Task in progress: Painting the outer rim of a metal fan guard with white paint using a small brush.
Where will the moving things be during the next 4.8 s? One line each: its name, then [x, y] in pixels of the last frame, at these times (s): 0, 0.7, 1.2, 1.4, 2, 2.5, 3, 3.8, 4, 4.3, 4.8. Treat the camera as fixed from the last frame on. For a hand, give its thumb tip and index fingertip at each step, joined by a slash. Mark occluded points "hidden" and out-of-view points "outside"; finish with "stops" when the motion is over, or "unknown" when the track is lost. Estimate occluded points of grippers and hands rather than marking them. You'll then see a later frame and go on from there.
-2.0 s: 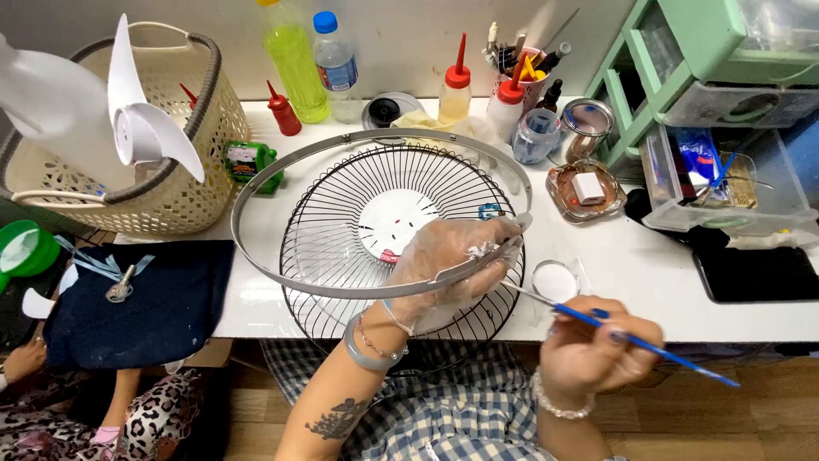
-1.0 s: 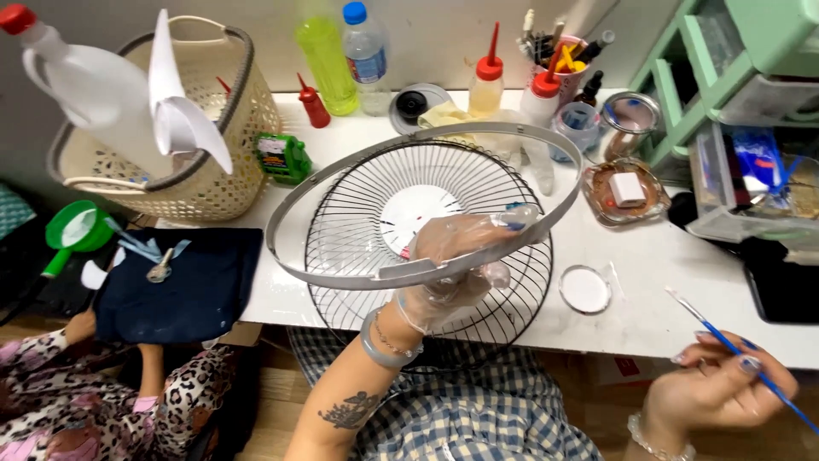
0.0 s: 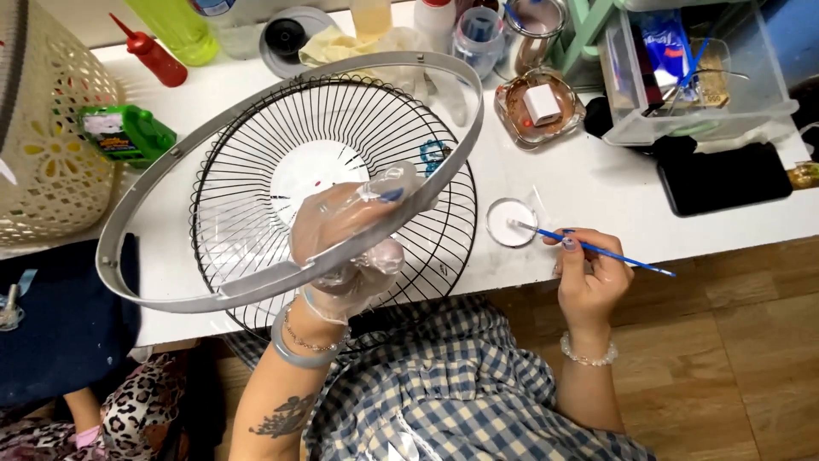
grey fan guard rim ring: [292, 182] [292, 181] [285, 188] [281, 190] [277, 194] [259, 202] [264, 197] [285, 185] [280, 189] [278, 187] [267, 190]
small blue paintbrush: [592, 248] [576, 239] [578, 239] [579, 237] [638, 322] [518, 307] [513, 303] [511, 311] [545, 288] [529, 282] [620, 251]
left hand: [410, 243]/[404, 209] [412, 246]/[416, 214] [415, 246]/[425, 214] [411, 246]/[424, 213] [418, 238]/[426, 196] [341, 267]/[427, 202] [354, 269]/[398, 252] [421, 218]/[442, 191] [415, 230]/[427, 189] [414, 226]/[434, 188] [432, 246]/[438, 222]
right hand: [571, 235]/[568, 240] [558, 227]/[555, 232] [560, 227]/[556, 231] [563, 226]/[561, 232] [602, 318]/[592, 302] [470, 296]/[476, 281] [467, 291]/[471, 276] [476, 301]/[476, 293] [512, 268]/[515, 263] [497, 266]/[498, 263] [588, 231]/[586, 243]

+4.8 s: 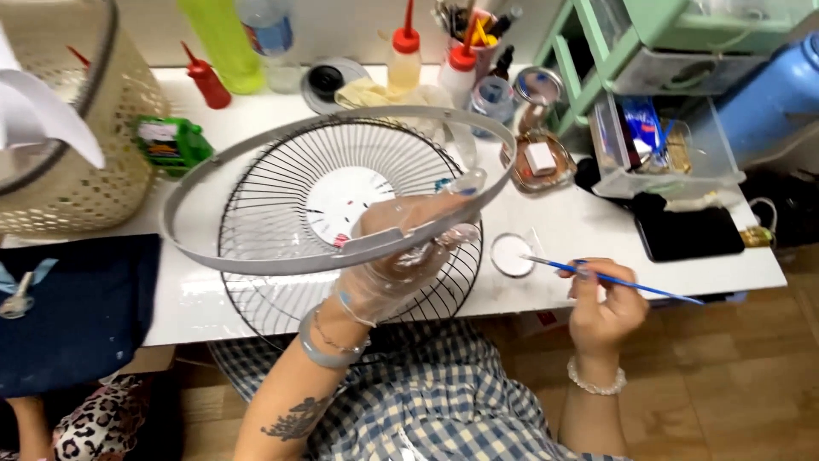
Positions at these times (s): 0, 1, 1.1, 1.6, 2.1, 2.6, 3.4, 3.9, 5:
small blue paintbrush: [610, 279] [575, 281] [607, 294] [583, 330] [568, 302] [563, 301] stops
left hand: [469, 249]/[478, 229] [471, 236]/[474, 211] [470, 233]/[470, 208] [475, 240]/[476, 214] stops
right hand: [583, 261]/[581, 272] [555, 267]/[554, 274] [584, 279]/[584, 279] [553, 320]/[559, 310] [532, 287]/[536, 280] [529, 286]/[530, 279] [524, 298]/[527, 286] [522, 298]/[523, 288] [529, 295]/[533, 286]

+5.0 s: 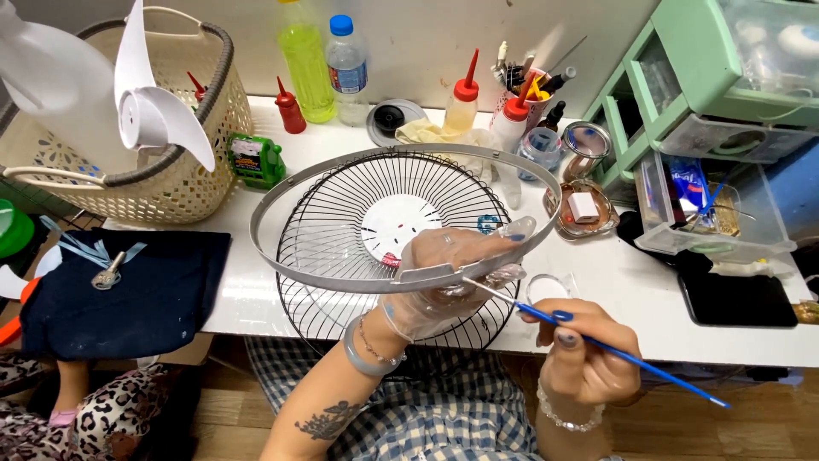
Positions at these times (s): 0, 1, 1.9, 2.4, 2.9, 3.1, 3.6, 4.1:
grey fan guard rim ring: [406, 218] [407, 218] [404, 217] [404, 217] [404, 217] [403, 218] [397, 212] [392, 233]
small blue paintbrush: [595, 342] [624, 309] [627, 304] [619, 335] [629, 313] [701, 319] [590, 236] [601, 282]
left hand: [516, 272]/[522, 250] [507, 274]/[518, 246] [506, 271]/[516, 240] [504, 277]/[517, 244] [507, 272]/[518, 240] [497, 273]/[509, 246] [505, 271]/[513, 219] [521, 280]/[522, 209]
right hand: [567, 328]/[571, 320] [593, 290]/[588, 295] [603, 282]/[593, 288] [592, 315]/[584, 317] [601, 291]/[594, 296] [690, 302]/[679, 288] [522, 232]/[540, 245] [518, 274]/[538, 287]

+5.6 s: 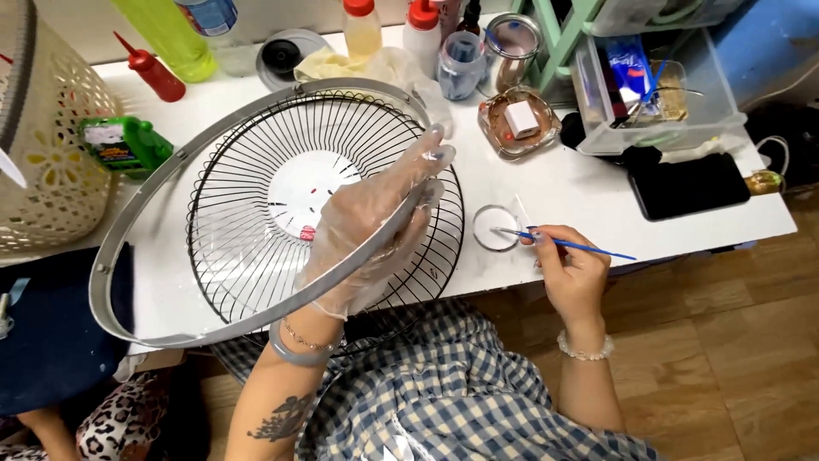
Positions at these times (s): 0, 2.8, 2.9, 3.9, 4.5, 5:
grey fan guard rim ring: [262, 213] [318, 178] [311, 183] [262, 215] stops
small blue paintbrush: [564, 243] hidden [534, 256] [482, 312] [485, 304] [479, 297]
left hand: [414, 193]/[438, 151] [462, 177]/[455, 125] [448, 180]/[456, 141] [421, 201]/[431, 160] [423, 199]/[436, 161] [429, 203]/[452, 161]

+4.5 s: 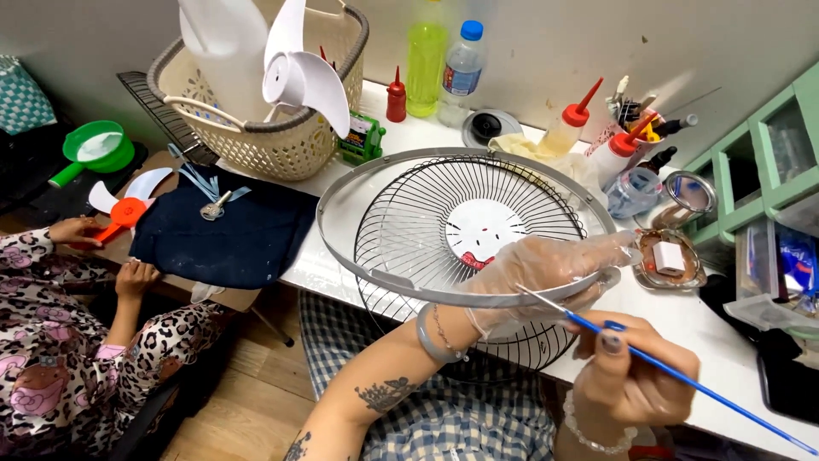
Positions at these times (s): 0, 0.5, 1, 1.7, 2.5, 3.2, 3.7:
small blue paintbrush: [665, 370] [659, 363] [636, 372] [609, 374] [600, 383] [647, 388] [708, 389]
left hand: [603, 274]/[634, 251] [604, 280]/[638, 257] [597, 271]/[639, 247] [594, 271]/[645, 245] [594, 271]/[637, 241] [592, 271]/[636, 251] [592, 288]/[626, 257]
right hand: [613, 330]/[618, 335] [609, 325]/[614, 328] [586, 334]/[578, 332] [557, 339]/[551, 337] [556, 354]/[562, 343] [605, 359]/[613, 347] [677, 361]/[680, 360]

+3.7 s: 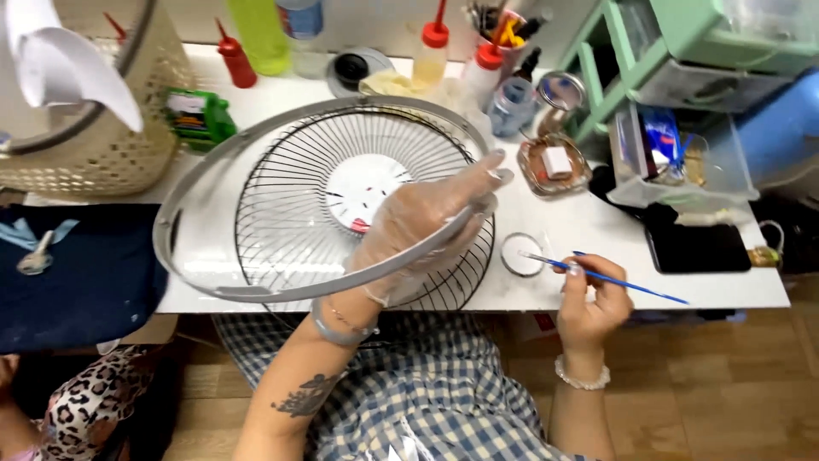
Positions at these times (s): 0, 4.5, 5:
grey fan guard rim ring: [324, 197] [420, 161] [412, 161]
left hand: [477, 222]/[500, 181] [515, 169]/[524, 169] [513, 159]/[528, 167]

